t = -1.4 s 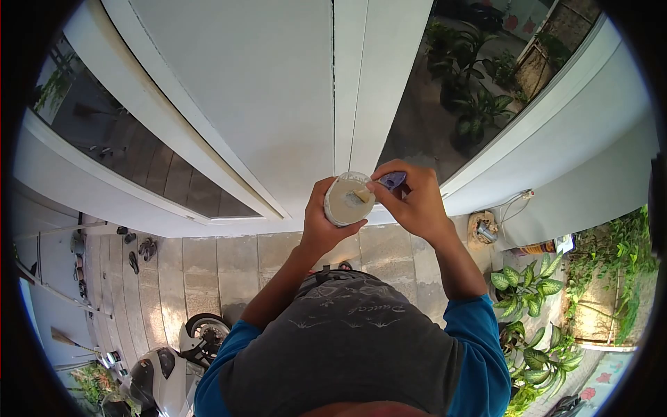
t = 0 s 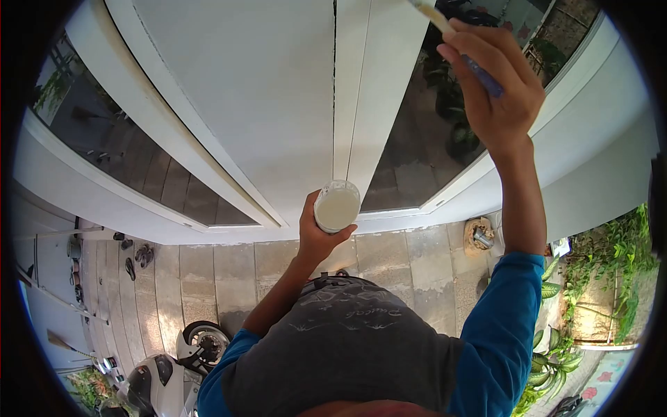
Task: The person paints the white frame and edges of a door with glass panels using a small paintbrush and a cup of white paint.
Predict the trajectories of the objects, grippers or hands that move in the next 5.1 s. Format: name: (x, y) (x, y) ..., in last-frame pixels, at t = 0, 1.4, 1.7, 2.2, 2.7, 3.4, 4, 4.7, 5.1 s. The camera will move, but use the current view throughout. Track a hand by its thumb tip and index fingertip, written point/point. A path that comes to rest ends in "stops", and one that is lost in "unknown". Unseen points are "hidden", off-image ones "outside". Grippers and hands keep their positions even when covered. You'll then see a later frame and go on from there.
small paintbrush with purple handle: (453, 36) (483, 21) (376, 167) (416, 43) (442, 37) (473, 19) (426, 53) (424, 94) (409, 122)
right hand: (442, 51)/(445, 36) (451, 33)/(452, 17) (380, 175)/(370, 165) (416, 77)/(407, 59) (425, 51)/(428, 33) (443, 20)/(448, 7) (423, 68)/(425, 50) (424, 104)/(426, 91) (409, 153)/(399, 140)

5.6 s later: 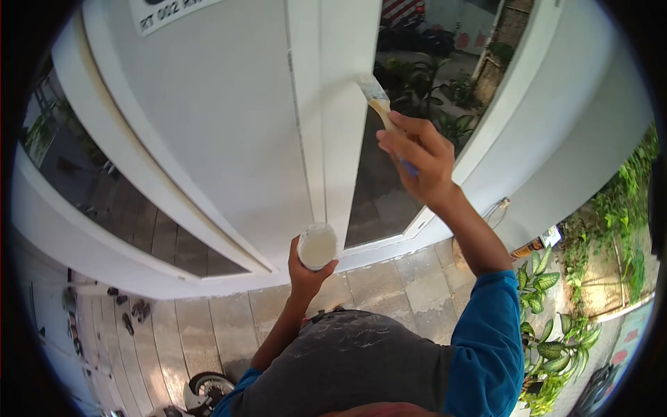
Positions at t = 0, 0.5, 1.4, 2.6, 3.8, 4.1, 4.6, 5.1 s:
clear plastic cup of white paint: (317, 247) (319, 250) (325, 256) (430, 264) (513, 210) (508, 195) (517, 192) (523, 200)
small paintbrush with purple handle: (387, 122) (379, 228) (379, 244) (477, 280) (541, 229) (543, 192) (553, 162) (562, 166)
left hand: (335, 261)/(309, 236) (334, 267)/(309, 238) (339, 277)/(322, 240) (428, 285)/(436, 248) (514, 227)/(516, 198) (513, 211)/(506, 182) (525, 203)/(512, 179) (530, 211)/(517, 188)
right hand: (385, 148)/(378, 138) (374, 238)/(372, 233) (378, 244)/(379, 240) (481, 279)/(482, 279) (547, 228)/(544, 230) (551, 191)/(548, 193) (559, 157)/(556, 158) (565, 161)/(563, 159)

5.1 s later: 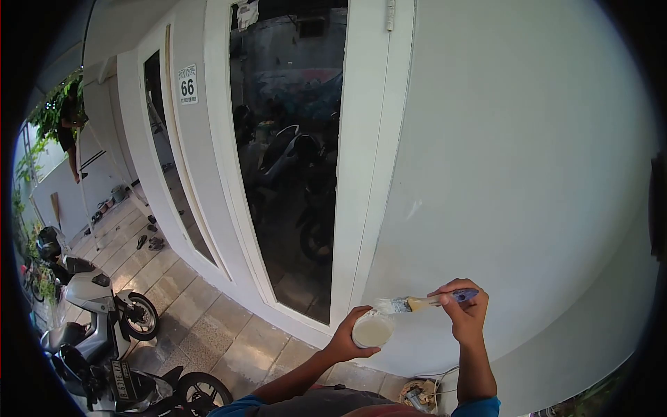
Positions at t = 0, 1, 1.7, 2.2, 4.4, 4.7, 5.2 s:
clear plastic cup of white paint: (372, 329) (394, 340) (405, 347) (390, 346) (330, 299) (329, 301) (321, 295)
small paintbrush with purple handle: (427, 301) (413, 332) (436, 334) (434, 334) (348, 293) stops
left hand: (378, 351)/(373, 311) (405, 359)/(401, 315) (408, 366)/(404, 325) (395, 363)/(386, 327) (333, 316)/(326, 284) (332, 319)/(324, 286) (326, 312)/(317, 282)
right hand: (440, 296)/(440, 292) (411, 339)/(411, 330) (432, 339)/(437, 331) (442, 324)/(445, 325) (347, 288)/(352, 288) (345, 291)/(351, 291) (365, 284)/(363, 287)

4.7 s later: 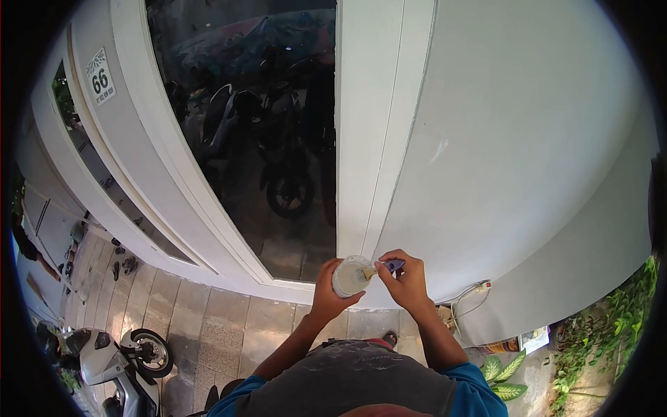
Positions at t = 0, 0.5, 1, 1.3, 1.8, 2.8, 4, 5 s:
clear plastic cup of white paint: (352, 276) (342, 273) (328, 274) stops
small paintbrush with purple handle: (379, 268) (377, 260) (421, 140) outside (361, 72) hidden hidden (359, 88)
left hand: (362, 293)/(341, 261) (355, 290)/(332, 260) (343, 290)/(318, 262) stops
right hand: (377, 264)/(382, 261) (391, 247)/(388, 250) (450, 134)/(439, 137) outside (353, 69)/(359, 55) outside unknown

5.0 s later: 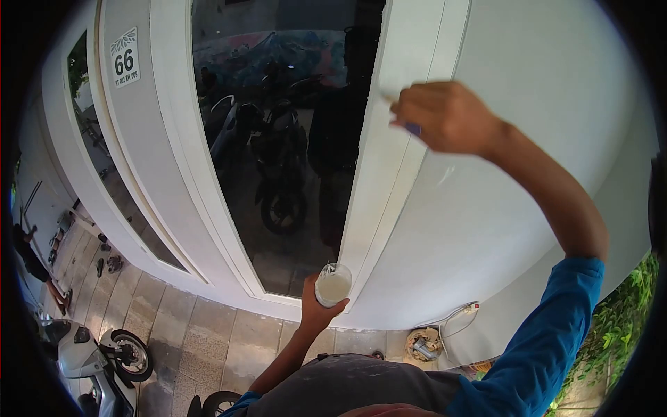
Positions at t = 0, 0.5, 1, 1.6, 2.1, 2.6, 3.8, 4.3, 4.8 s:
clear plastic cup of white paint: (333, 285) (333, 285) (335, 286) (332, 288) (331, 290) (331, 292) (324, 293) (325, 297) (329, 298)
small paintbrush with purple handle: (401, 115) (414, 64) (424, 17) (396, 155) (388, 171) (454, 53) (382, 173) (389, 118) (441, 66)
right hand: (400, 117)/(410, 110) outside (421, 24)/(424, 15) (392, 154)/(398, 148) (389, 190)/(391, 184) (418, 53)/(425, 48) (378, 173)/(385, 164) (389, 139)/(391, 131) (426, 74)/(430, 66)

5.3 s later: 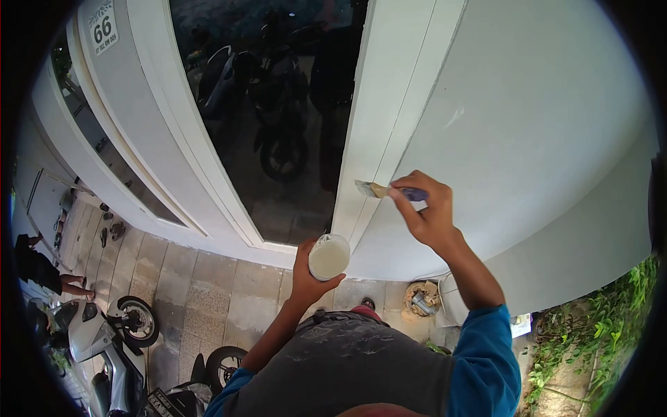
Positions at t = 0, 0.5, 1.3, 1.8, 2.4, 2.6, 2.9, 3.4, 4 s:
clear plastic cup of white paint: (328, 257) (347, 266) (346, 263) (343, 260) (345, 255) (344, 255) (341, 255) (337, 254) (335, 253)
small paintbrush with purple handle: (391, 192) (388, 252) (363, 255) (360, 251) (367, 246) (363, 246) (356, 250) (352, 249) (350, 251)
left hand: (340, 276)/(317, 241) (357, 286)/(342, 244) (360, 281)/(346, 238) (359, 278)/(343, 235) (354, 273)/(337, 233) (353, 274)/(338, 234) (351, 273)/(336, 234) (348, 272)/(332, 234) (346, 272)/(328, 234)
right hand: (386, 198)/(393, 194) (388, 249)/(390, 246) (359, 261)/(363, 249) (353, 258)/(356, 246) (364, 245)/(372, 238) (357, 251)/(364, 245) (351, 252)/(358, 246) (347, 252)/(352, 244) (345, 251)/(350, 246)

